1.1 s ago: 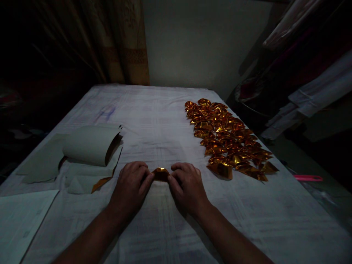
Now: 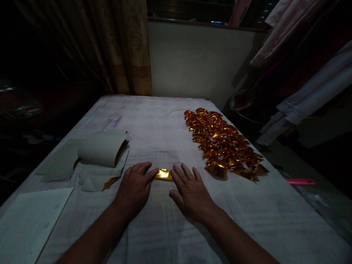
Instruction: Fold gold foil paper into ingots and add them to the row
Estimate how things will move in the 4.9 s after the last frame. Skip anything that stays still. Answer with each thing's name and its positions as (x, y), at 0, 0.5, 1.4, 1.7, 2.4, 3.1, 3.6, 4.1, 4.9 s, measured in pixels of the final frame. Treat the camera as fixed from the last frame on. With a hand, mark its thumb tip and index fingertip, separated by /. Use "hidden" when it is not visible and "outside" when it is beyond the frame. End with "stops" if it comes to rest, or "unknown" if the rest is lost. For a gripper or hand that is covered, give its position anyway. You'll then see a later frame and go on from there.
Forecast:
gold foil paper ingot: (163, 175) (169, 175) (166, 174) (169, 183) (169, 182) (169, 181) (169, 182) (169, 182) (164, 154)
left hand: (148, 178)/(158, 170) (162, 193)/(169, 176) (152, 179)/(155, 180) (160, 178)/(163, 174) (166, 201)/(171, 187) (159, 201)/(164, 188) (165, 203)/(168, 188) (162, 183)/(158, 182) (157, 153)/(158, 154)
right hand: (169, 191)/(170, 171) (168, 191)/(169, 171) (176, 185)/(169, 174) (179, 177)/(178, 181) (173, 196)/(173, 176) (176, 201)/(174, 179) (177, 201)/(174, 180) (178, 188)/(175, 184) (170, 155)/(169, 157)

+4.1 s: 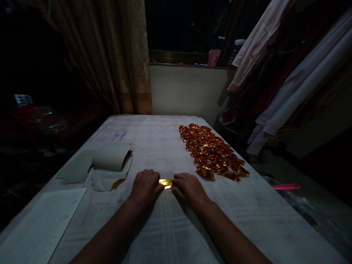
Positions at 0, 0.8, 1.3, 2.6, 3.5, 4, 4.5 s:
gold foil paper ingot: (166, 183) (162, 160) stops
left hand: (161, 184)/(158, 183) (157, 159)/(157, 160) (157, 160)/(157, 160) (155, 161)/(157, 162) (155, 163)/(156, 167) (155, 164)/(156, 167) (154, 161)/(155, 164)
right hand: (174, 188)/(171, 186) (167, 161)/(167, 163) stops

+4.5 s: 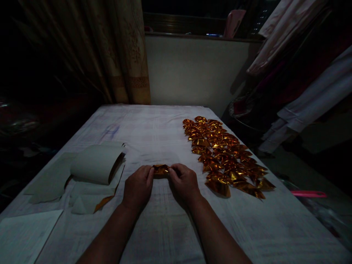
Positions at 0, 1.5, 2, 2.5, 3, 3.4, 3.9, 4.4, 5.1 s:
gold foil paper ingot: (161, 171) (163, 113) (153, 120) (153, 118) (159, 115) (171, 120) (170, 119) hidden hidden
left hand: (152, 169)/(154, 172) (129, 157)/(138, 162) (129, 158)/(139, 164) (126, 156)/(136, 159) (128, 156)/(137, 159) (131, 156)/(138, 159) stops
right hand: (171, 169)/(167, 172) (170, 116)/(171, 118) (157, 122)/(159, 121) (157, 122)/(160, 119) (167, 115)/(167, 117) (179, 119)/(180, 122) (179, 119)/(178, 120) (165, 123)/(164, 122) (170, 121)/(168, 120)

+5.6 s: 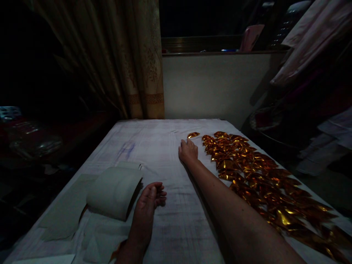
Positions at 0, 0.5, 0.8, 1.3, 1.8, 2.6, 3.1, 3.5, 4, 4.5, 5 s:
gold foil sheet with pale backing: (114, 191) (114, 191) (114, 191) (114, 191) (114, 191) (114, 194) (139, 224) (181, 224) (173, 215) (184, 239) (198, 256)
left hand: (155, 186)/(160, 186) (155, 186)/(160, 186) (157, 185)/(161, 186) (160, 189)/(165, 187) (148, 210)/(146, 195) (125, 207)/(120, 189) (139, 224)/(144, 206) (185, 241)/(182, 234) (154, 229)/(158, 221) (180, 244)/(177, 241) (183, 250)/(181, 256)
right hand: (181, 147)/(182, 141) (181, 141)/(183, 138) (179, 148)/(181, 141) (184, 197)/(179, 188) (197, 214)/(189, 207) (197, 214)/(189, 210) (200, 211)/(194, 195) (211, 211)/(200, 198) (193, 222)/(189, 223) (191, 235)/(190, 242) (215, 243)/(211, 248)

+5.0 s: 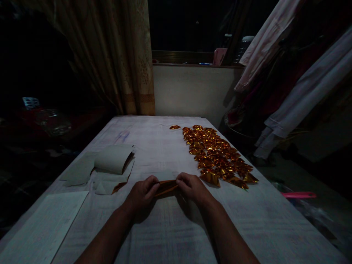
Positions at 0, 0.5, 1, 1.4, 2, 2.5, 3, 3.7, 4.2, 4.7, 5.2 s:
left hand: (157, 184)/(157, 189) (152, 178)/(154, 172) (153, 179)/(155, 174) (156, 180)/(155, 178) (154, 177)/(155, 176) (153, 179)/(158, 177) (156, 181)/(160, 180) (156, 182)/(159, 180) (157, 182)/(160, 179) (157, 182)/(156, 180) (155, 180)/(152, 180)
right hand: (177, 182)/(175, 186) (171, 175)/(168, 175) (171, 175)/(171, 175) (174, 179)/(171, 173) (172, 179)/(170, 178) (172, 180)/(170, 177) (170, 179)/(170, 178) (172, 178)/(170, 178) (171, 181)/(170, 180) (174, 176)/(174, 178) (176, 174)/(175, 176)

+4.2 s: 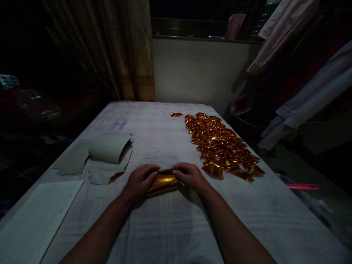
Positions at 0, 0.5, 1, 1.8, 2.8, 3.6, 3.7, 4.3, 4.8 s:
gold foil sheet with pale backing: (163, 182) (166, 178) (166, 175) (164, 175) (165, 175) (167, 175) (167, 175) (170, 175) (170, 176)
left hand: (156, 172)/(159, 170) (156, 173)/(155, 170) (154, 171)/(151, 171) (153, 170)/(151, 171) (152, 169)/(155, 167) (172, 191)/(175, 173) (172, 191)/(174, 173) (167, 179)/(174, 174) (169, 182)/(175, 174)
right hand: (171, 172)/(170, 171) (175, 168)/(174, 169) (177, 166)/(176, 167) (175, 167)/(174, 168) (176, 167)/(175, 169) (177, 167)/(175, 169) (178, 167)/(175, 168) (172, 177)/(174, 173) (173, 183)/(171, 174)

